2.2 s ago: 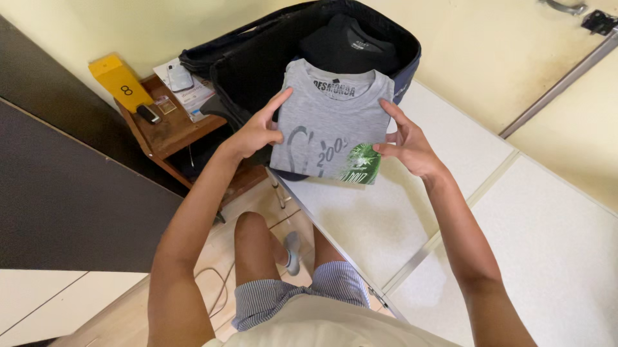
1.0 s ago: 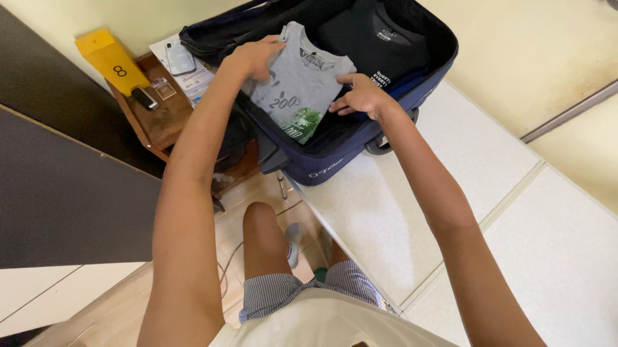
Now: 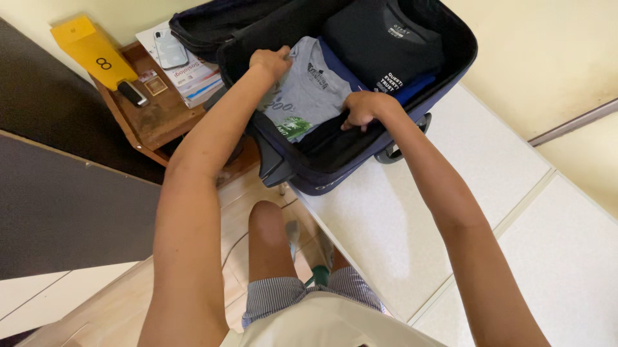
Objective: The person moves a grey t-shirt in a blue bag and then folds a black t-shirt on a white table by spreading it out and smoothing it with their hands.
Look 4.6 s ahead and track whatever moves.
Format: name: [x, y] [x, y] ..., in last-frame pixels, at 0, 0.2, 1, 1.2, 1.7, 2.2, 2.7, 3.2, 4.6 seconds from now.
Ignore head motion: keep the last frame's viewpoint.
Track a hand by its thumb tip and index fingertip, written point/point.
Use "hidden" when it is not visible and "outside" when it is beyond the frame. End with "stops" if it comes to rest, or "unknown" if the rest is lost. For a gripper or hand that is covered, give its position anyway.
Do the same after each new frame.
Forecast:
left hand: [274, 75]/[286, 64] [278, 96]/[278, 72] [285, 125]/[273, 112] [289, 122]/[278, 108] [331, 116]/[329, 113] [373, 184]/[372, 182] [389, 246]/[389, 242] [393, 239]/[391, 236] [469, 286]/[467, 284]
right hand: [346, 129]/[350, 118] [324, 128]/[317, 109] [323, 151]/[305, 135] [321, 149]/[310, 131] [363, 118]/[368, 118] [404, 195]/[405, 197] [429, 263]/[432, 262] [450, 287]/[453, 286] outside

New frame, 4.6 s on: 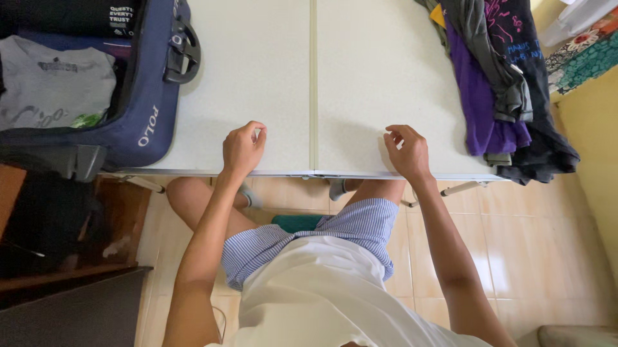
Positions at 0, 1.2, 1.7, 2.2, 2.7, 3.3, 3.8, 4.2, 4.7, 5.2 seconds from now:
charcoal black t-shirt: [490, 53] [490, 53] [490, 53] [490, 53] [512, 77] [510, 68] [462, 76] [434, 72] [389, 62] [362, 54]
left hand: [264, 130]/[264, 131] [366, 88]/[366, 86] [432, 59]/[436, 52] [463, 57]/[476, 41] [469, 62]/[507, 53] [462, 48]/[481, 38] [425, 66]/[443, 44] [399, 66]/[405, 52] [377, 72]/[393, 67] [352, 77]/[352, 76]
right hand: [387, 135]/[389, 129] [461, 129]/[465, 121] [503, 104]/[509, 96] [507, 92]/[520, 80] [502, 108]/[516, 99] [508, 94]/[520, 84] [473, 107]/[477, 94] [444, 110]/[450, 98] [395, 90]/[396, 81] [395, 39]/[387, 13]

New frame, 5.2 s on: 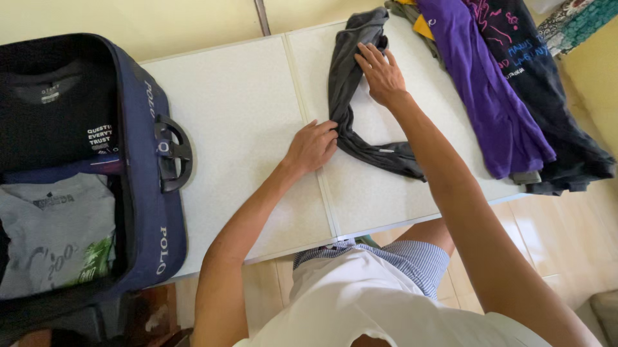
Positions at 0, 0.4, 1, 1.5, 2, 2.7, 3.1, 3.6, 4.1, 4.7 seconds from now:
charcoal black t-shirt: [342, 116] [309, 95] [288, 95] [282, 118] [292, 150] [301, 163] [314, 167] [323, 180] [326, 176] [324, 184]
left hand: [335, 141]/[335, 138] [307, 131]/[285, 126] [242, 106]/[247, 99] [226, 137]/[233, 131] [248, 177]/[242, 161] [241, 179]/[231, 164] [234, 178]/[221, 170] [229, 184]/[224, 174] [233, 184]/[230, 181] [216, 158]/[213, 160]
right hand: [374, 81]/[359, 56] [360, 85]/[362, 62] [355, 99]/[363, 93] [375, 93]/[374, 91] [380, 73]/[383, 67] [362, 137]/[365, 123] [378, 145]/[380, 124] [396, 142]/[403, 141] [388, 127]/[396, 112] [404, 95]/[409, 96]

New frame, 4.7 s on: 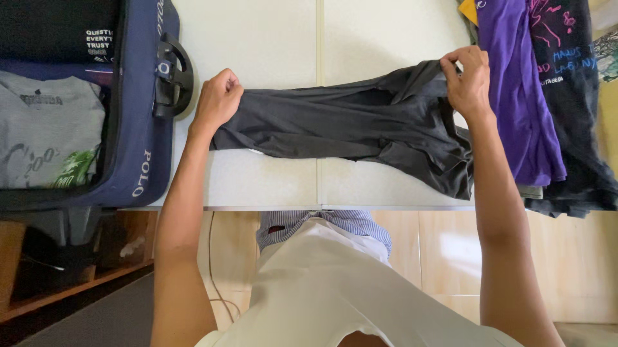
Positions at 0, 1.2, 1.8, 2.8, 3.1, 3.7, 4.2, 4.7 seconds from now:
charcoal black t-shirt: [343, 121] [343, 112] [345, 98] [355, 97] [356, 95] [356, 80] [340, 78] [326, 78]
left hand: [238, 84]/[236, 86] [264, 71]/[252, 69] [245, 2]/outside [269, 41]/[254, 22] [271, 39]/[256, 20] [272, 22]/[258, 2] [265, 49]/[257, 31] [237, 104]/[236, 98]
right hand: [446, 62]/[450, 65] [402, 63]/[419, 44] [408, 49]/[429, 25] outside outside [414, 11]/outside [396, 53]/[408, 30] [391, 118]/[399, 101]

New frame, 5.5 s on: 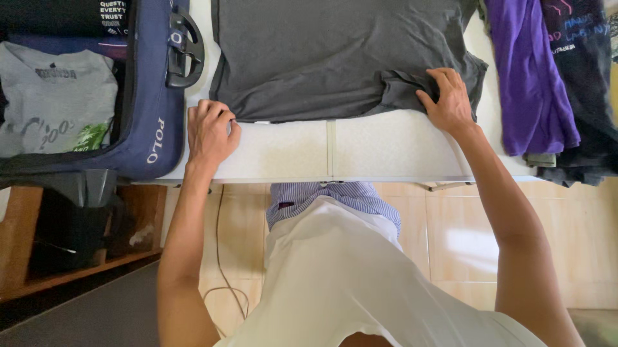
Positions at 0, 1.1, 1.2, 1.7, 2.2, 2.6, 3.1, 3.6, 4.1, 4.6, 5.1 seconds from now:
charcoal black t-shirt: [338, 48] [363, 59] [366, 58] [379, 50] [360, 67] [357, 62] [357, 62] [337, 44] [319, 55] [333, 65] [346, 73]
left hand: [233, 121]/[232, 120] [419, 112]/[420, 105] [419, 120]/[420, 113] [451, 80]/[451, 76] [466, 60]/[485, 39] [476, 64]/[486, 37] [446, 78]/[454, 53] [315, 100]/[315, 87] [235, 136]/[217, 111] [217, 135]/[206, 121] [215, 143]/[204, 126]
right hand: [419, 94]/[430, 72] [514, 121]/[509, 119] [516, 130]/[510, 129] [521, 106]/[520, 104] [497, 94]/[509, 69] [495, 96]/[504, 79] [489, 91]/[497, 74] [414, 97]/[416, 84] [392, 123]/[403, 97] [286, 84]/[285, 76] [219, 59]/[211, 56]

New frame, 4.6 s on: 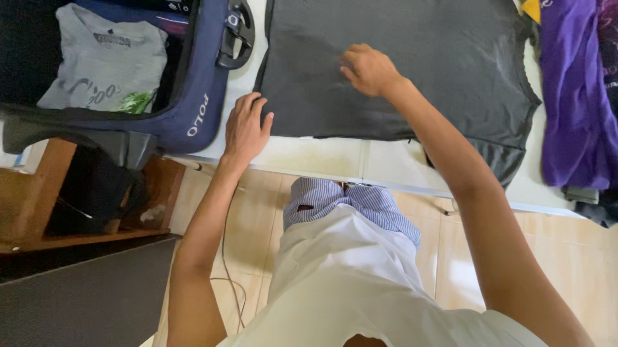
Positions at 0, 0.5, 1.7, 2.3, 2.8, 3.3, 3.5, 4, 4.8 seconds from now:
charcoal black t-shirt: [391, 56] [402, 66] [391, 61] [391, 61] [408, 58] [419, 56] [423, 58] [410, 53] [410, 53]
left hand: [271, 116]/[263, 100] [268, 122]/[260, 105] [310, 119]/[305, 105] [359, 132]/[357, 118] [481, 164]/[478, 147] [468, 169]/[474, 171] [465, 172]/[475, 174] [421, 101]/[415, 71] [347, 100]/[330, 67]
right hand: [345, 71]/[344, 63] [278, 41]/[270, 38] [451, 118]/[463, 99] [499, 145]/[522, 115] [548, 154]/[561, 155] [561, 161]/[561, 152] [557, 167]/[558, 155] [451, 95]/[460, 72] [485, 93]/[512, 70]

